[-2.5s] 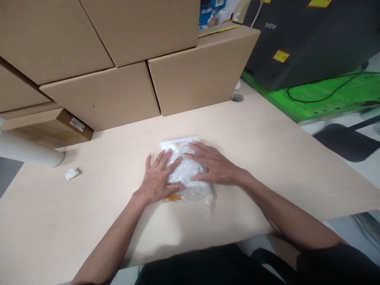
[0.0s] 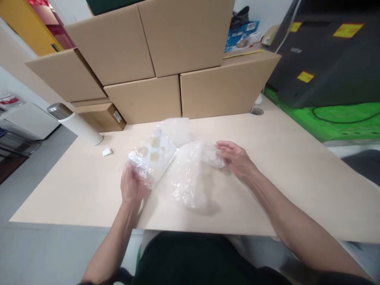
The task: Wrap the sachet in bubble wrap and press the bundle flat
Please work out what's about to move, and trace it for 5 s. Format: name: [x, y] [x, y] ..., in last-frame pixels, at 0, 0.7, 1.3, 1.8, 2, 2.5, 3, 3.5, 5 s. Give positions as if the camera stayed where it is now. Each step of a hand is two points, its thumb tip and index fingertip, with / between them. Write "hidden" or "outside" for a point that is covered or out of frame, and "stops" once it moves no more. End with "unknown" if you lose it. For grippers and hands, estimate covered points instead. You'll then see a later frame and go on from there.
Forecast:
white sachet with yellow circles: hidden [160, 156] [162, 165] [169, 173] [171, 172] [146, 171] [140, 172] [135, 173] [170, 165]
clear bubble wrap sheet: [181, 165] [184, 166] [180, 166] [185, 169] [186, 167] [185, 168] [184, 170] [178, 163] [189, 159]
right hand: [217, 153]/[218, 144] [229, 140]/[237, 139] [215, 154]/[219, 152] [220, 152]/[223, 150] [219, 153]/[223, 150] [220, 155]/[224, 151] [220, 151]/[225, 146] [133, 186]/[132, 180] [174, 159]/[170, 162]

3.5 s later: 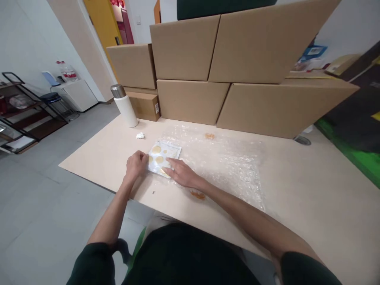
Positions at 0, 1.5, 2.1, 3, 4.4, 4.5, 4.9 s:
white sachet with yellow circles: [163, 158] [201, 160] [227, 163] [223, 188] [215, 165] stops
clear bubble wrap sheet: [207, 162] [225, 161] [233, 160] [230, 190] [219, 170] stops
left hand: [146, 155]/[146, 158] [193, 156]/[194, 149] [246, 188]/[244, 178] [209, 143]/[223, 159] [205, 177]/[207, 146] [203, 178]/[206, 147] [201, 179]/[208, 148]
right hand: [164, 169]/[162, 164] [211, 156]/[202, 159] [252, 164]/[250, 161] [252, 171]/[246, 163] [224, 183]/[226, 151] [225, 185]/[226, 152] unknown

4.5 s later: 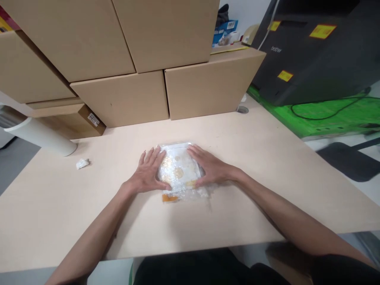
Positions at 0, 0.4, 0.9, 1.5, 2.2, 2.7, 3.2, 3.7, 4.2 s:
white sachet with yellow circles: [179, 167] [179, 168] [179, 167] [176, 165] [148, 174] [142, 179] [146, 181] [148, 185] [138, 182]
clear bubble wrap sheet: [182, 173] [182, 173] [182, 172] [178, 170] [173, 173] [167, 175] [167, 179] [162, 179] [173, 175]
left hand: [171, 189]/[165, 152] [170, 190]/[167, 152] [170, 186]/[162, 151] [185, 193]/[175, 159] [143, 174]/[140, 156] [124, 199]/[99, 184] [97, 205]/[93, 201] [123, 196]/[123, 201] [117, 186]/[117, 194]

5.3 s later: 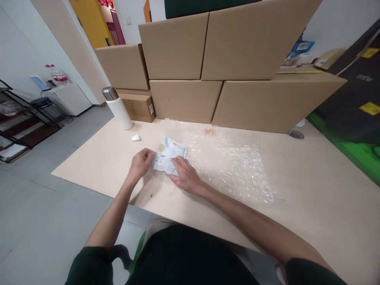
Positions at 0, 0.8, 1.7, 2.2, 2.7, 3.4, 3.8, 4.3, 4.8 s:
white sachet with yellow circles: [170, 157] [201, 161] [240, 163] [238, 163] [242, 184] [219, 163] stops
clear bubble wrap sheet: [208, 162] [224, 158] [248, 155] [244, 160] [247, 176] [222, 166] stops
left hand: [155, 152]/[154, 157] [215, 181]/[214, 173] [249, 175]/[250, 165] [258, 190]/[255, 178] [236, 156]/[236, 142] [218, 151]/[204, 143] [216, 160]/[210, 143] [210, 177]/[210, 146] [209, 176]/[208, 145]
right hand: [170, 175]/[170, 161] [219, 179]/[217, 169] [250, 167]/[240, 169] [255, 155]/[257, 157] [255, 167]/[250, 160] [232, 147]/[238, 144] [227, 167]/[229, 147] unknown

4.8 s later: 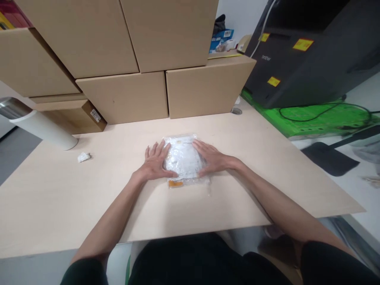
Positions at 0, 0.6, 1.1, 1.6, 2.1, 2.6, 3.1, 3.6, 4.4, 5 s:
white sachet with yellow circles: [183, 158] [183, 158] [180, 161] [176, 167] [179, 170] [179, 163] [182, 166] [189, 171] [163, 175] [166, 176]
clear bubble wrap sheet: [186, 162] [185, 162] [183, 163] [177, 168] [182, 170] [182, 160] [184, 161] [195, 168] [192, 171] [193, 173]
left hand: [177, 177]/[169, 145] [175, 168]/[163, 141] [161, 148]/[160, 151] [165, 152]/[158, 145] [167, 152]/[163, 142] [163, 149]/[150, 134] [168, 153]/[160, 135] [184, 168]/[185, 154] [148, 171]/[142, 152] [163, 192]/[169, 181]
right hand: [196, 177]/[190, 142] [194, 168]/[196, 140] [191, 152]/[191, 147] [193, 153]/[184, 147] [196, 149]/[186, 146] [200, 148]/[200, 138] [201, 148]/[191, 144] [198, 155]/[188, 137] [208, 142]/[207, 134] [232, 158]/[239, 151]

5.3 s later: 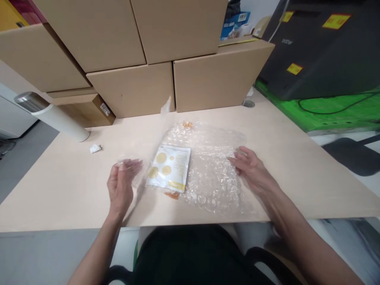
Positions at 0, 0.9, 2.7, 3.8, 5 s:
white sachet with yellow circles: [169, 168] [171, 168] [134, 162] [173, 156] [212, 172]
clear bubble wrap sheet: [190, 165] [175, 159] [173, 155] [191, 149] [207, 163]
left hand: [126, 165]/[131, 163] [146, 185]/[146, 179] [115, 175]/[131, 165] [156, 157]/[153, 146] [200, 151]/[208, 133]
right hand: [228, 157]/[236, 147] [187, 163]/[187, 155] [143, 180]/[137, 167] [180, 156]/[176, 160] [202, 152]/[205, 151]

